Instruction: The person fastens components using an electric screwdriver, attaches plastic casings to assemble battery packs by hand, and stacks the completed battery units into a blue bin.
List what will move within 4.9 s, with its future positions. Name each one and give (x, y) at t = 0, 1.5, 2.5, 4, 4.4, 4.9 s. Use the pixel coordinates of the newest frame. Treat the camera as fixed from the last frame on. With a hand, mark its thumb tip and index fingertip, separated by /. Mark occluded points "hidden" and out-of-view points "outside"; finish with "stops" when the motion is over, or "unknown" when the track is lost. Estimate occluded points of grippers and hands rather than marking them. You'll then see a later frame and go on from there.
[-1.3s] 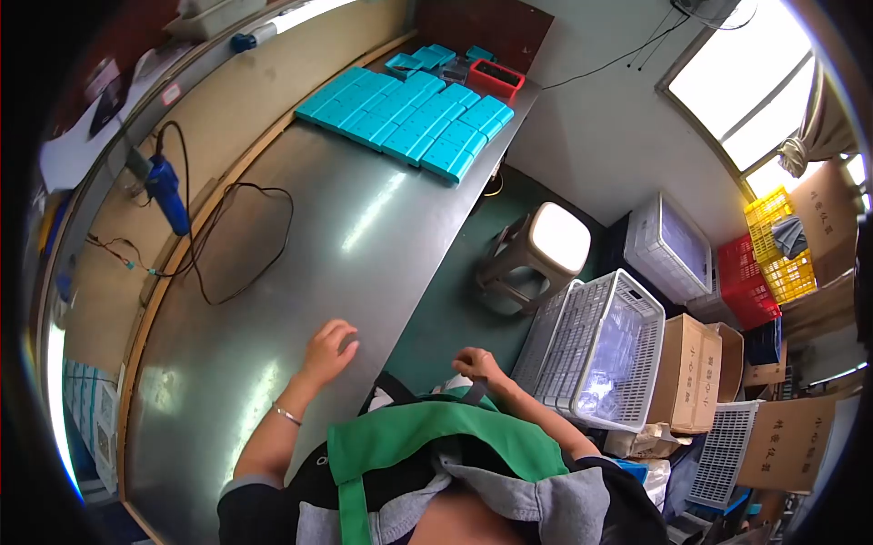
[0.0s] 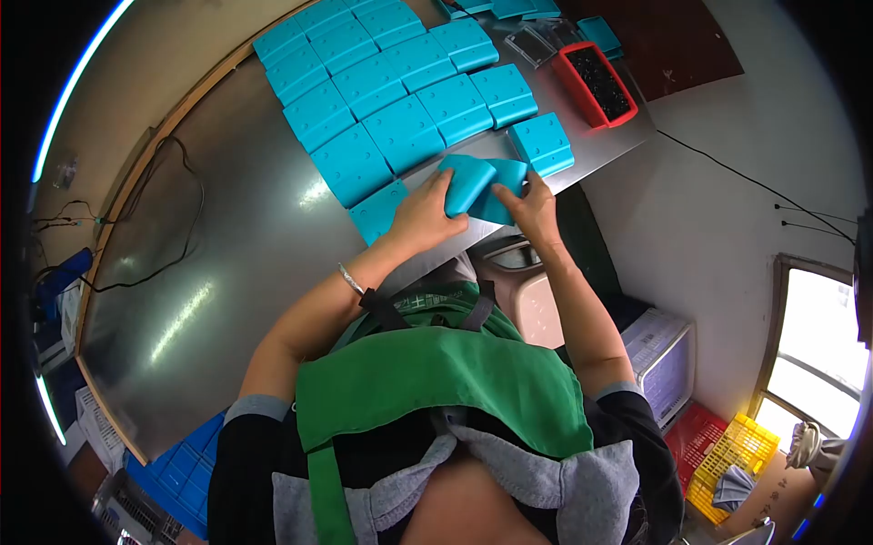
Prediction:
row of teal battery packs: hidden (455, 189) (455, 189) (465, 174) (450, 178) (393, 198)
left hand: (463, 219)/(445, 169) (359, 196)/(341, 152) (412, 157)/(409, 102) (379, 224)/(371, 223) (347, 222)/(366, 225) (319, 253)/(314, 238)
right hand: (495, 188)/(517, 179) (516, 102)/(512, 113) (462, 101)/(474, 112) (540, 169)/(541, 143) (537, 141)/(524, 136) (474, 149)/(472, 145)

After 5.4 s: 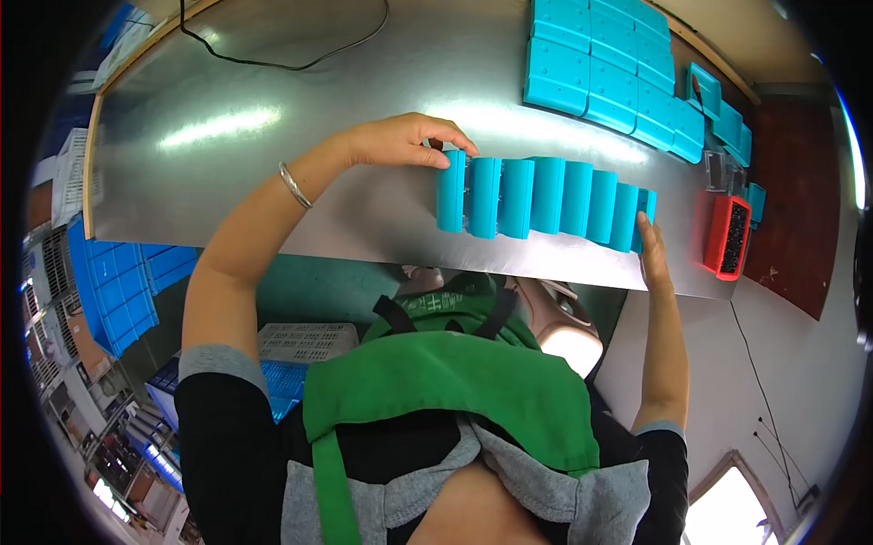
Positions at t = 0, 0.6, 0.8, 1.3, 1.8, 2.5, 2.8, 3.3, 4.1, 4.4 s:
row of teal battery packs: (551, 196) (563, 183) (563, 180) (554, 197) (347, 153) (111, 250) (72, 265) (67, 283) (85, 258) (80, 259)
left hand: (449, 167)/(472, 158) (464, 154)/(490, 148) (481, 166)/(502, 170) (447, 129)/(453, 113) (292, 200)/(296, 177) (129, 269)/(136, 263) (89, 287)/(91, 285) (77, 305)/(83, 306) (93, 270)/(99, 272) (94, 269)/(101, 275)
right hand: (643, 214)/(631, 205) (643, 213)/(632, 207) (642, 212)/(632, 208) (642, 214)/(632, 206) (477, 140)/(499, 139) (130, 200)/(154, 176) (81, 221)/(92, 199) (68, 250)/(73, 236) (87, 235)/(81, 233) (87, 244)/(82, 245)

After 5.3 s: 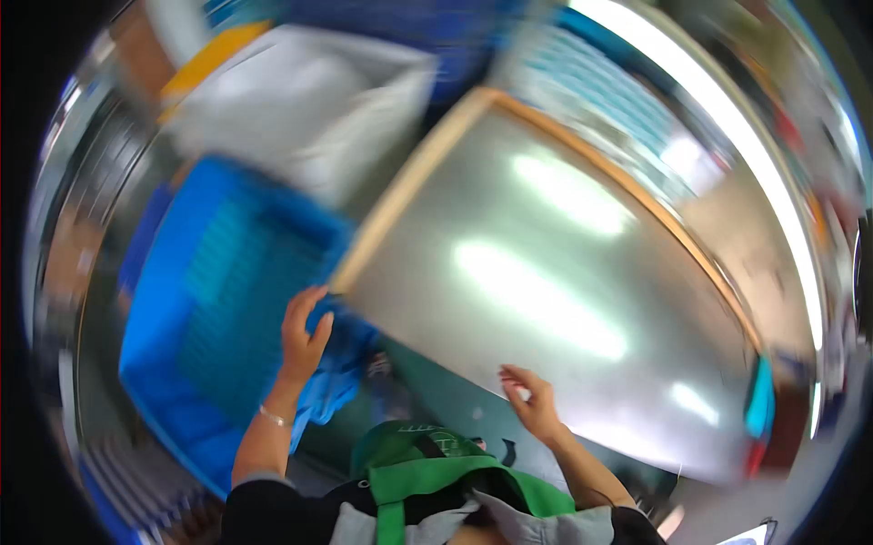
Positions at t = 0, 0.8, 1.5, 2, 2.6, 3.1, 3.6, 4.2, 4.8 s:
blue electric screwdriver: (793, 364) (793, 364) (793, 364) (793, 364) (793, 364) (793, 364) (793, 364) (798, 359) (770, 422)
teal battery pack: hidden hidden (769, 433) (770, 430) (779, 449) (773, 451) (735, 448) (729, 439) (735, 422)
left hand: (328, 315)/(323, 292) (701, 443)/(705, 437) (749, 452)/(757, 445) (752, 432)/(760, 422) (774, 449)/(775, 442) (767, 454)/(769, 447) (729, 453)/(725, 449) (720, 456)/(720, 451) (730, 433)/(738, 415)
right hand: (507, 387)/(505, 367) (677, 499)/(675, 494) (752, 459)/(748, 455) (764, 431)/(760, 432) (771, 454)/(775, 447) (766, 454)/(771, 446) (753, 438)/(754, 429) (785, 366)/(789, 357) (761, 425)/(766, 410)

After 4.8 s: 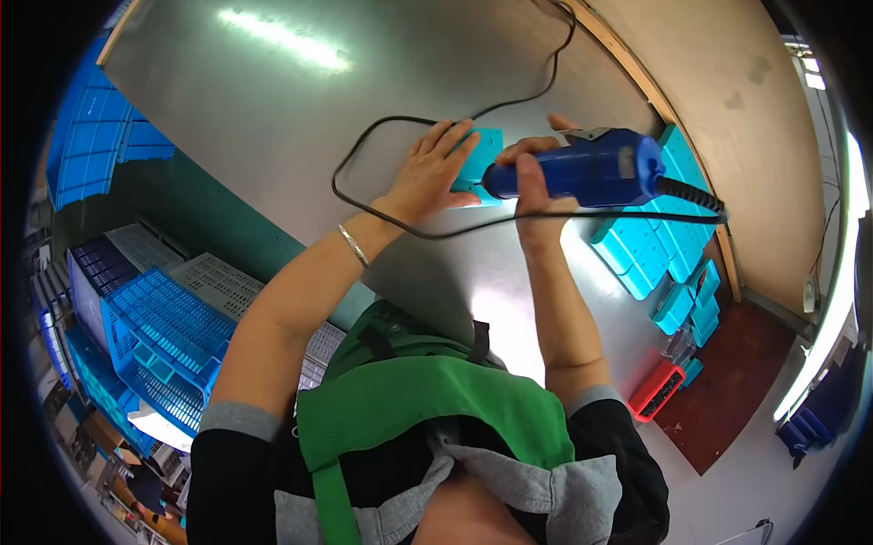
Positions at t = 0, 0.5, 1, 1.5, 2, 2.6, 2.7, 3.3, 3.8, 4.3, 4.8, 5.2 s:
blue electric screwdriver: (580, 170) (574, 180) (565, 179) outside hidden outside stops
teal battery pack: (477, 163) (477, 162) (477, 161) (478, 171) (476, 177) (541, 266) (577, 294) (633, 321) stops
teal battery pack: (643, 266) (643, 266) (643, 266) (643, 266) (643, 266) (643, 266) (644, 267) (637, 331) stops
teal battery pack: (625, 237) (625, 237) (625, 237) (625, 237) (625, 237) (625, 237) (625, 237) (625, 237) (628, 248) (618, 309) stops
teal battery pack: (674, 308) (674, 308) (674, 308) (674, 308) (674, 308) (674, 308) (674, 308) (674, 308) (675, 320) (638, 344) stops
teal battery pack: (659, 199) (659, 199) (659, 199) (659, 199) (659, 199) (659, 199) (659, 199) (659, 199) (659, 199) (659, 199) (615, 254) (606, 301)
teal battery pack: (689, 260) (689, 260) (689, 260) (689, 260) (689, 260) (689, 260) (689, 260) (689, 260) (689, 260) (689, 260) (664, 345) (643, 354)
right hand: (515, 151)/(558, 117) (516, 163)/(548, 126) (501, 165)/(534, 132) outside unknown

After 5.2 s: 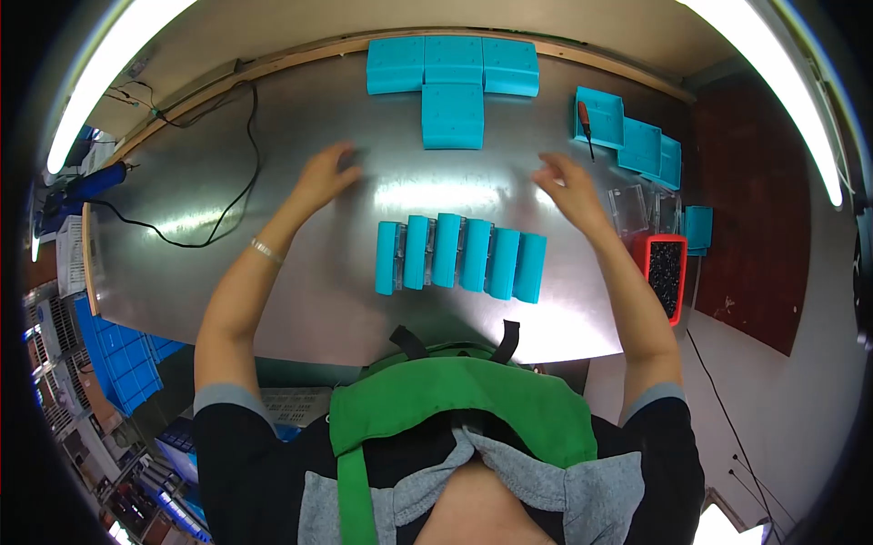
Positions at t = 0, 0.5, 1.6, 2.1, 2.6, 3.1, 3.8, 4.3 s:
teal battery pack: (446, 249) (446, 249) (334, 282) (239, 284) (239, 283) (185, 320) (111, 385) (89, 385)
teal battery pack: (475, 255) (475, 255) (362, 282) (255, 283) (258, 280) (196, 312) (109, 375) (87, 375)
teal battery pack: (416, 252) (416, 252) (311, 288) (227, 290) (224, 290) (177, 330) (114, 396) (92, 394)
teal battery pack: (503, 263) (503, 263) (390, 285) (271, 284) (279, 279) (206, 306) (108, 365) (84, 366)
teal battery pack: (387, 258) (387, 258) (289, 298) (213, 300) (209, 301) (169, 341) (116, 407) (94, 402)
teal battery pack: (529, 267) (529, 267) (417, 284) (286, 282) (300, 276) (217, 297) (105, 354) (81, 357)
teal battery pack: (396, 64) (389, 76) (263, 300) (192, 310) (188, 306) (153, 346) (112, 417) (92, 410)
teal battery pack: (453, 116) (475, 134) (450, 277) (348, 262) (326, 276) (233, 289) (106, 337) (81, 344)
left hand: (357, 172)/(349, 145) (369, 100)/(397, 64) (284, 305)/(274, 277) (200, 307)/(206, 288) (203, 305)/(210, 287) (169, 346)/(174, 334) (120, 409)/(121, 407) (93, 404)/(99, 406)
right hand: (531, 177)/(541, 158) (479, 167)/(473, 114) (422, 288)/(457, 248) (338, 277)/(342, 259) (319, 271)/(356, 245) (204, 304)/(232, 261) (96, 357)/(96, 334) (76, 357)/(76, 346)

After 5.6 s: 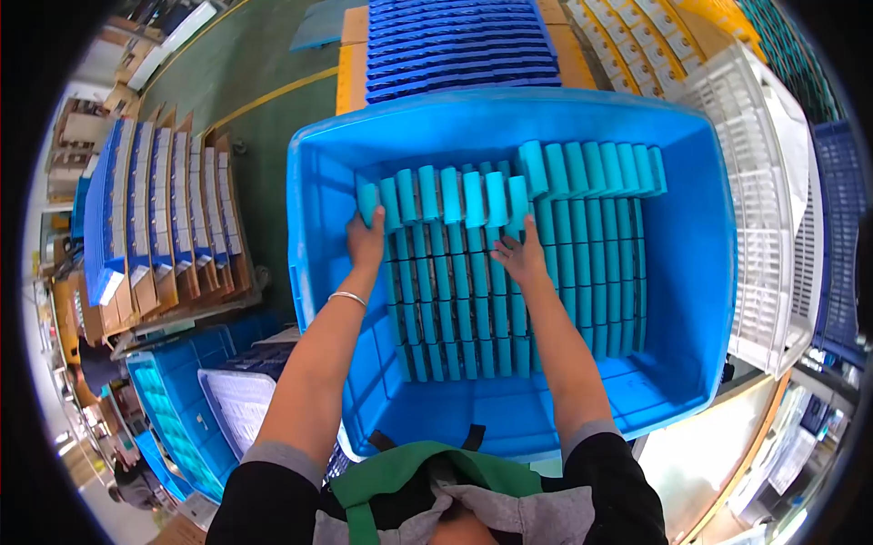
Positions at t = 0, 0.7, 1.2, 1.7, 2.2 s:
teal battery pack: (452, 195) (457, 174) (457, 174) hidden hidden
teal battery pack: (473, 199) (481, 172) (481, 172) hidden hidden
teal battery pack: (496, 199) (504, 170) (504, 170) hidden hidden
teal battery pack: (518, 203) (526, 167) (526, 167) hidden hidden
left hand: (381, 209)/(365, 211) (427, 268)/(431, 251) (438, 299)/(441, 281) outside outside
right hand: (529, 215)/(520, 225) (470, 316)/(473, 306) (509, 510)/(518, 491) unknown

